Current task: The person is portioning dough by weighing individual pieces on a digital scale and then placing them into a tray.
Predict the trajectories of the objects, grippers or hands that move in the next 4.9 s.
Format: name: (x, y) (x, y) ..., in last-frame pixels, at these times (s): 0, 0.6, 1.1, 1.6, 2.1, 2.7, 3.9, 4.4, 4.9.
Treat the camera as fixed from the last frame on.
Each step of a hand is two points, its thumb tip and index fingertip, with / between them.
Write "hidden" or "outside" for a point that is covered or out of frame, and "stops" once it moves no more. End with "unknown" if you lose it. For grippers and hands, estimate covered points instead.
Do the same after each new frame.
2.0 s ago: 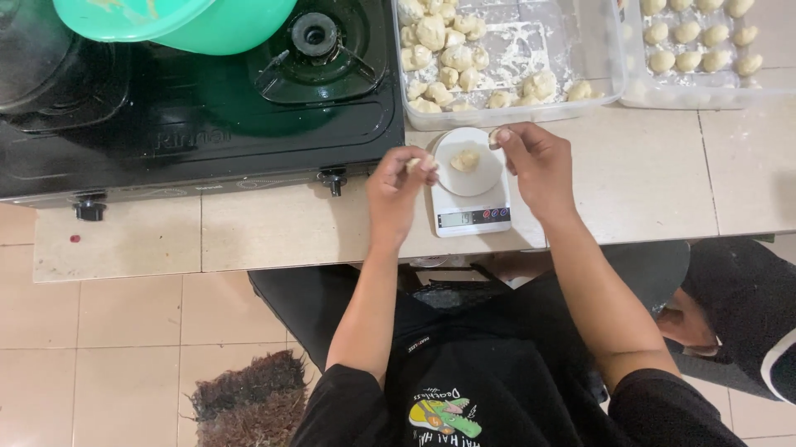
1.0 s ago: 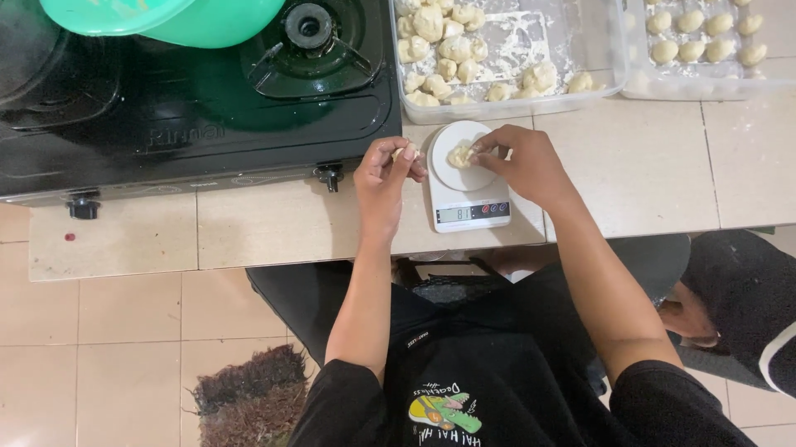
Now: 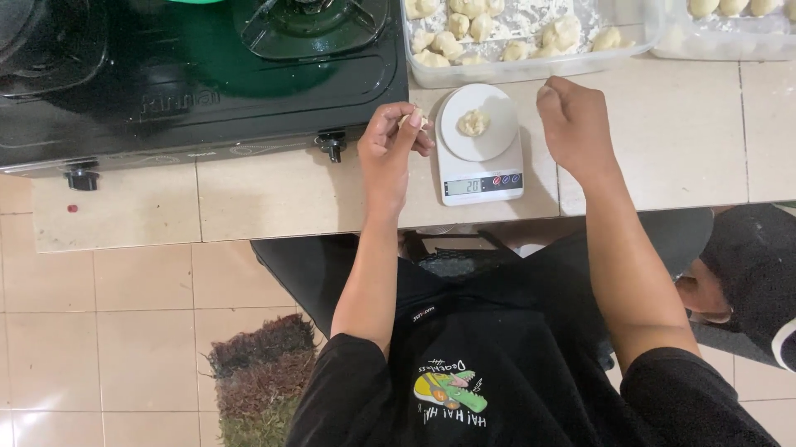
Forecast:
dough piece: (473, 123) (473, 123) hidden hidden hidden outside outside stops
dough piece: (562, 34) (562, 34) (562, 34) (562, 34) (562, 34) (562, 34) (591, 3) outside (525, 9)
dough lump: (414, 122) (419, 120) (416, 123) (402, 138) hidden hidden hidden hidden hidden
left hand: (416, 114)/(417, 115) (417, 114)/(420, 110) (417, 118)/(429, 102) (383, 111)/(408, 126) (413, 128)/(422, 135) (424, 121)/(425, 143) (417, 126)/(419, 147) (413, 131)/(417, 155) (413, 132)/(418, 152)
right hand: (549, 89)/(565, 119) (489, 114)/(487, 111) (417, 153)/(414, 130) (470, 139)/(445, 123) outside outside outside outside outside/(534, 14)

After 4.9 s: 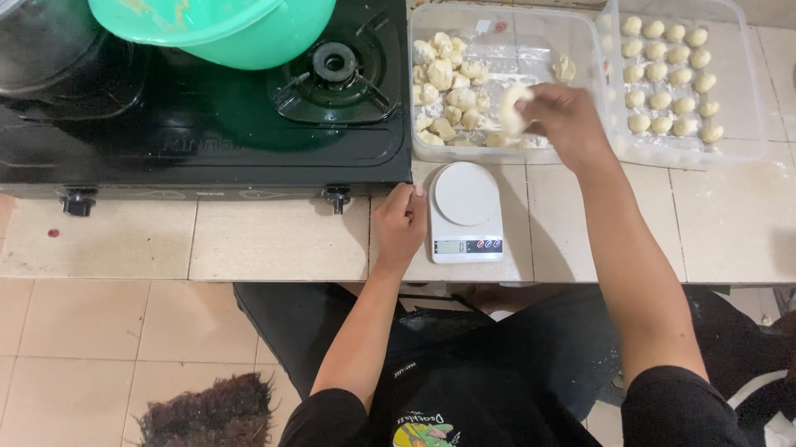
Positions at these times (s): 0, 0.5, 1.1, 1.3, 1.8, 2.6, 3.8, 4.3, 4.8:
dough piece: (514, 109) (463, 194) (472, 196) (472, 196) (478, 197) (491, 193) (503, 189) hidden hidden
dough lump: hidden hidden hidden hidden hidden hidden (454, 200) (401, 203) hidden
left hand: (418, 190)/(420, 208) (416, 182)/(419, 202) (415, 183)/(421, 202) (417, 185)/(422, 201) (483, 208)/(476, 177) (463, 197)/(477, 191) (435, 183)/(468, 179) (387, 167)/(405, 176) (420, 190)/(425, 194)
right hand: (517, 101)/(519, 113) (480, 212)/(466, 200) (531, 181)/(532, 181) (527, 187)/(518, 193) (486, 207)/(478, 185) (514, 191)/(506, 193) (512, 195)/(486, 165) (464, 206)/(456, 179) (587, 96)/(578, 127)

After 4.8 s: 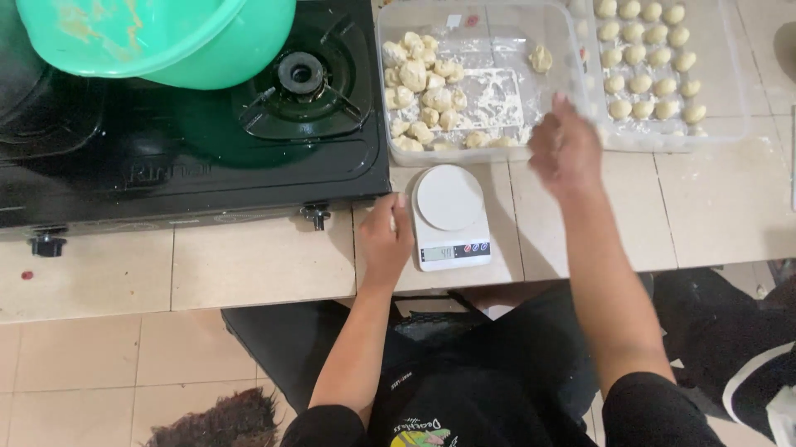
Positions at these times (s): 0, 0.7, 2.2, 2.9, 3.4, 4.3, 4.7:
dough piece: hidden (540, 32) hidden (540, 82) stops
dough piece: (549, 135) (549, 135) (549, 135) (490, 172) (452, 201) stops
left hand: (398, 203)/(404, 206) (413, 200)/(414, 201) (411, 199)/(413, 197) (405, 199)/(410, 203) (398, 202)/(402, 207) (412, 201)/(416, 195) (452, 216)/(454, 187)
right hand: (560, 95)/(553, 128) (550, 46)/(546, 39) (540, 99)/(552, 81) (488, 179)/(487, 153) (475, 167)/(479, 157) (473, 205)/(479, 197) (459, 200)/(457, 190)

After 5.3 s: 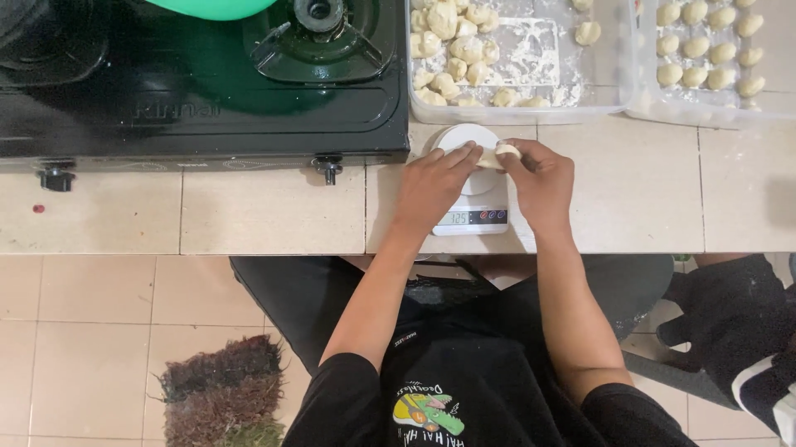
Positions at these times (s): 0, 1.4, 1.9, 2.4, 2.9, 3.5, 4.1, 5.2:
dough piece: (494, 156) (490, 154) (488, 158) (483, 163) (478, 168) (476, 171) (478, 181) (467, 176)
dough lump: hidden (452, 189) (395, 190) hidden hidden (428, 170) (440, 197) hidden
left hand: (475, 165)/(477, 155) (444, 152)/(476, 159) (379, 135)/(390, 190) (464, 172)/(478, 157) (464, 172)/(474, 162) (455, 168)/(449, 140) (444, 159)/(464, 160) (430, 152)/(432, 150)
right hand: (502, 153)/(500, 142) (463, 197)/(464, 187) (509, 170)/(508, 154) (475, 165)/(476, 157) (533, 158)/(532, 150) (551, 173)/(562, 150) (501, 183)/(499, 162) (479, 172)/(483, 159)

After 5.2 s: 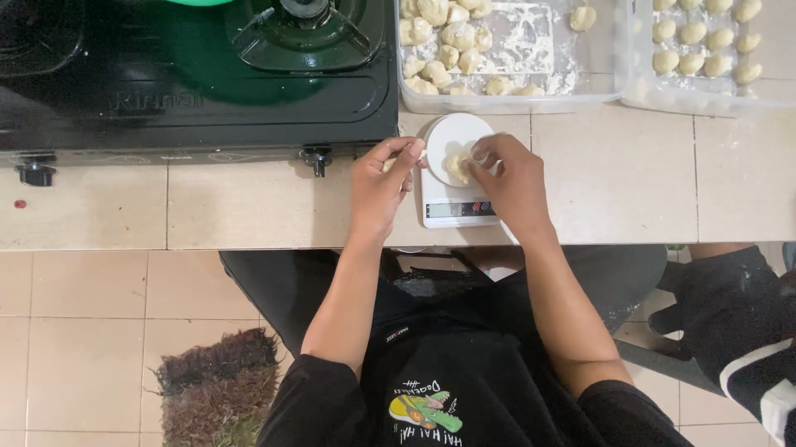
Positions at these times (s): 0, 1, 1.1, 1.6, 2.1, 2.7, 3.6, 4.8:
dough piece: (458, 168) (588, 73) stops
dough lump: hidden (389, 171) (391, 172) (397, 175) (410, 186) (416, 181) (425, 174) (436, 200)
left hand: (419, 143)/(421, 142) (394, 134)/(405, 138) (395, 133)/(406, 137) (404, 138)/(412, 137) (432, 157)/(439, 162) (430, 152)/(439, 161) (411, 124)/(451, 120) (424, 158)/(448, 150)
right hand: (471, 164)/(474, 150) (627, 133)/(625, 146) (618, 136)/(621, 149) (460, 174)/(443, 151) (628, 39)/(594, 39) (549, 44)/(589, 68) (446, 173)/(437, 147) (432, 208)/(423, 191)

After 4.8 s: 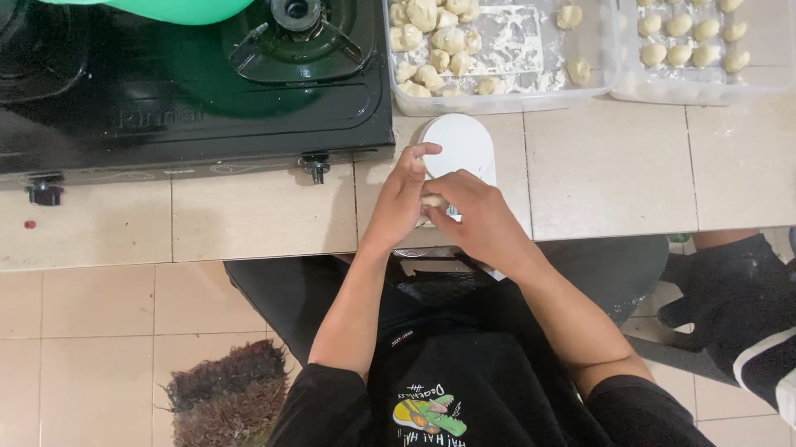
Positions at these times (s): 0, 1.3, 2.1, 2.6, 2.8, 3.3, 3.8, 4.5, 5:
dough lump: (432, 201) (394, 182) (386, 189) (407, 177) (413, 180) (424, 199) (421, 197) (390, 176) (389, 175)
left hand: (418, 161)/(442, 152) (392, 154)/(409, 159) (387, 148)/(393, 142) (410, 165)/(418, 147) (408, 154)/(427, 155) (445, 180)/(445, 157) (431, 178)/(449, 149) (391, 145)/(408, 146) (388, 146)/(403, 148)
right hand: (428, 210)/(418, 193) (489, 135)/(476, 127) (482, 157)/(478, 141) (455, 168)/(448, 135) (450, 168)/(446, 138) (439, 195)/(428, 190) (470, 169)/(463, 165) (456, 151)/(454, 130) (481, 133)/(471, 127)

